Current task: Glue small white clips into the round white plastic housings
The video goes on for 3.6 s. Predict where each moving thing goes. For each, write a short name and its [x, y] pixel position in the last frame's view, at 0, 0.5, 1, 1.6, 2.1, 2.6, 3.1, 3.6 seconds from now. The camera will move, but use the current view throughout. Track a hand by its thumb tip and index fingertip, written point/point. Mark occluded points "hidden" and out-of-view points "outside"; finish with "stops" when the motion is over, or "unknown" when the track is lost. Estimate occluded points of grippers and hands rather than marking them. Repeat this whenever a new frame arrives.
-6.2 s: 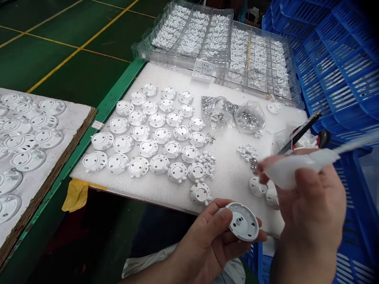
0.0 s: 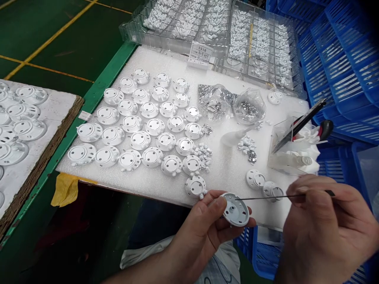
round white plastic housing: [235, 210] [235, 209] [237, 209] [249, 225] [243, 222] [153, 194] [147, 185] [145, 184]
thin metal needle tool: [287, 196] [309, 181] [332, 166] [332, 166] [332, 166] hidden hidden hidden
left hand: [229, 194]/[231, 201] [232, 194]/[231, 198] [234, 198]/[232, 200] [262, 255]/[254, 196] [248, 243]/[253, 198] [160, 201]/[158, 186] [147, 192]/[149, 178] [147, 190]/[140, 175]

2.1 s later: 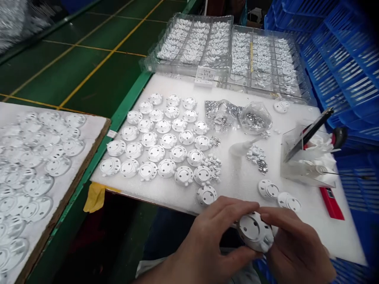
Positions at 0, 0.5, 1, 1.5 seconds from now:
round white plastic housing: [255, 231] [168, 201] [163, 193] [161, 193]
left hand: [262, 254]/[263, 206] [174, 209]/[172, 194] [162, 200]/[165, 187] [163, 198]/[157, 184]
right hand: [255, 225]/[261, 220] [236, 221]/[232, 214] [217, 209]/[217, 203] [208, 209]/[211, 198]

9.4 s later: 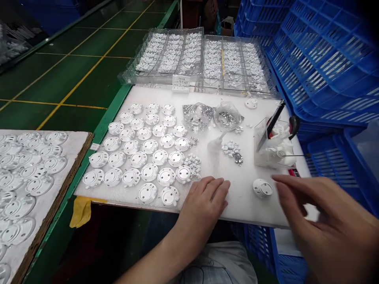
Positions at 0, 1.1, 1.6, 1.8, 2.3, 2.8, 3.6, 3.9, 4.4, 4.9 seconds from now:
round white plastic housing: hidden [222, 197] [221, 197] [220, 197] [219, 203] [221, 208] stops
left hand: [224, 197]/[229, 184] [234, 214]/[224, 189] [228, 213]/[222, 191] [226, 210]/[223, 192] [234, 220]/[223, 197] [222, 203]/[226, 201] [219, 203]/[225, 201] [218, 204]/[225, 202] [218, 203]/[226, 201] [219, 203]/[223, 204]
right hand: [278, 192]/[278, 183] [240, 179]/[241, 183] [239, 181]/[238, 180] [238, 181]/[238, 182] [233, 199]/[231, 203] [233, 195]/[229, 196] [227, 189]/[231, 190] [236, 189]/[236, 189] [230, 191]/[232, 193] [227, 207]/[229, 213]

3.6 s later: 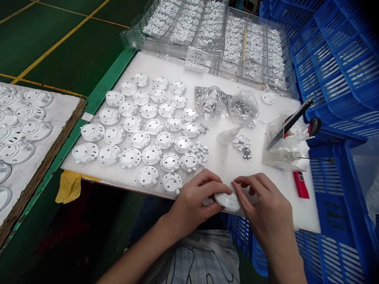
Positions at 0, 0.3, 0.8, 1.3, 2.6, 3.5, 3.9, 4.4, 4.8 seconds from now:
round white plastic housing: [227, 201] [226, 201] [227, 200] [227, 201] [228, 205] [232, 207] [225, 204] [222, 185] [225, 184]
translucent glue bottle: [226, 137] [226, 137] [226, 137] [226, 137] [226, 137] [226, 137] [226, 137] [279, 150] [293, 155]
left hand: [225, 196]/[232, 195] [224, 196]/[232, 196] [223, 195]/[233, 195] [224, 195]/[230, 197] [230, 209]/[231, 200] [242, 233]/[242, 195] [244, 239]/[224, 195] [239, 195]/[218, 180] [242, 190]/[220, 180]
right hand: [233, 182]/[235, 184] [242, 183]/[241, 184] [236, 184]/[237, 187] [235, 201]/[236, 207] [237, 208]/[238, 207] [235, 195]/[239, 201] [243, 158]/[247, 154] [272, 151]/[275, 147] [329, 143]/[286, 159]

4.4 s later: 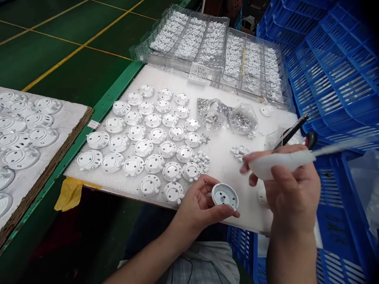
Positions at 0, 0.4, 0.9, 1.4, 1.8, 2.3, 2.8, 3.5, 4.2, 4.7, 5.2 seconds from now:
translucent glue bottle: [280, 164] [294, 170] [286, 188] [280, 187] [277, 187] [277, 188] [285, 186] [250, 153] [228, 144] stops
left hand: [242, 208]/[220, 191] [244, 203]/[223, 191] [247, 203]/[222, 193] [247, 203]/[222, 193] [245, 202]/[221, 194] [245, 204]/[221, 194] [246, 204]/[221, 194] [242, 206]/[221, 195] [234, 209]/[217, 196] [241, 206]/[219, 195] [242, 205]/[221, 193]
right hand: [273, 165]/[276, 161] [326, 163]/[287, 173] [288, 174]/[276, 197] [278, 173]/[278, 196] [274, 172]/[278, 197] [275, 172]/[276, 197] [289, 171]/[277, 197] [236, 158]/[239, 153] unknown

